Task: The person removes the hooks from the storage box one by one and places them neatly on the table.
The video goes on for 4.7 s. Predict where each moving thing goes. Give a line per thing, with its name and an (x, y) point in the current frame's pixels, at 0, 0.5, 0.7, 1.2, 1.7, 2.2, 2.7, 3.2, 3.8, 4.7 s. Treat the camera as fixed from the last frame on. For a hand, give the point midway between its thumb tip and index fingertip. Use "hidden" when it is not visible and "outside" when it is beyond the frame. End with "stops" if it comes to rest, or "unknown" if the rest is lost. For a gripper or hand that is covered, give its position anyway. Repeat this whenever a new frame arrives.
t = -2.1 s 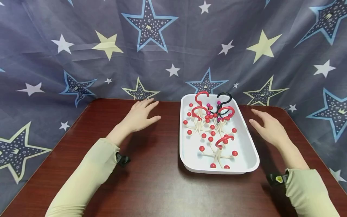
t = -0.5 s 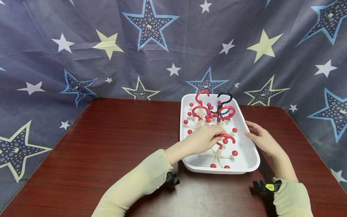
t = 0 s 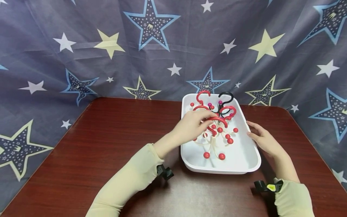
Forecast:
cream and red claw hook: (213, 137) (195, 119) (185, 114) (170, 106) (169, 104) (165, 106) stops
cream and red claw hook: (201, 122) (201, 122) (201, 122) (201, 122) (201, 122) (201, 122) (201, 122) (201, 122) (201, 122) (185, 103)
left hand: (212, 119) (190, 98) (180, 93) (164, 88) (163, 88) (159, 93) (165, 90) (196, 102) (200, 107) (184, 84)

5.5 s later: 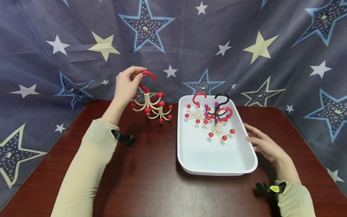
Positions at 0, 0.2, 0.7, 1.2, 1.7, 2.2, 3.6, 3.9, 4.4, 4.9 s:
cream and red claw hook: (147, 96) (141, 96) (130, 101) (133, 108) stops
cream and red claw hook: (219, 125) (219, 125) (219, 125) (219, 125) (219, 125) (219, 125) (219, 126) (217, 123) (203, 112) (180, 110)
left hand: (141, 72) (135, 73) (124, 82) (125, 91) (130, 90) (165, 87) (220, 111) (218, 107) (202, 95) (176, 92)

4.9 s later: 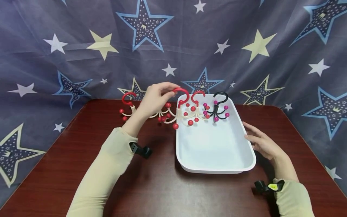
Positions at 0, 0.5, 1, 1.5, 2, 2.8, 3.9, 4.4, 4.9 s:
cream and red claw hook: (179, 109) (160, 115) (154, 119) (154, 123) stops
cream and red claw hook: (197, 108) (197, 108) (197, 108) (197, 108) (197, 108) (197, 108) (197, 104) (189, 96) (165, 93)
left hand: (174, 91) (154, 98) (147, 104) (146, 110) (163, 99) (190, 93) (192, 91) (180, 79) (151, 73)

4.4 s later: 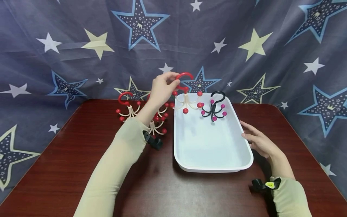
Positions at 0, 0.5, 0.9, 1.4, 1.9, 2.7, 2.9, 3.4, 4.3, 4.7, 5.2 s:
cream and red claw hook: (186, 95) (161, 92) (140, 100) (125, 116) (123, 122) (121, 125) stops
left hand: (177, 79) (148, 73) (124, 80) (112, 99) (112, 107) (112, 107) (122, 99) (164, 92) (206, 90) (213, 92) (213, 95)

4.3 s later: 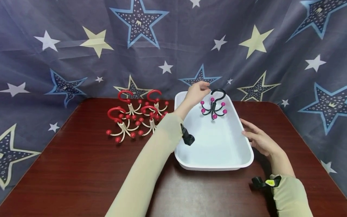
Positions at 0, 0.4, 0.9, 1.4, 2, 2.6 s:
black and pink claw hook: (213, 105) (213, 105) (213, 107) (209, 106) (193, 110) (164, 124)
left hand: (206, 88) (213, 90) (213, 93) (209, 89) (190, 91) (159, 105)

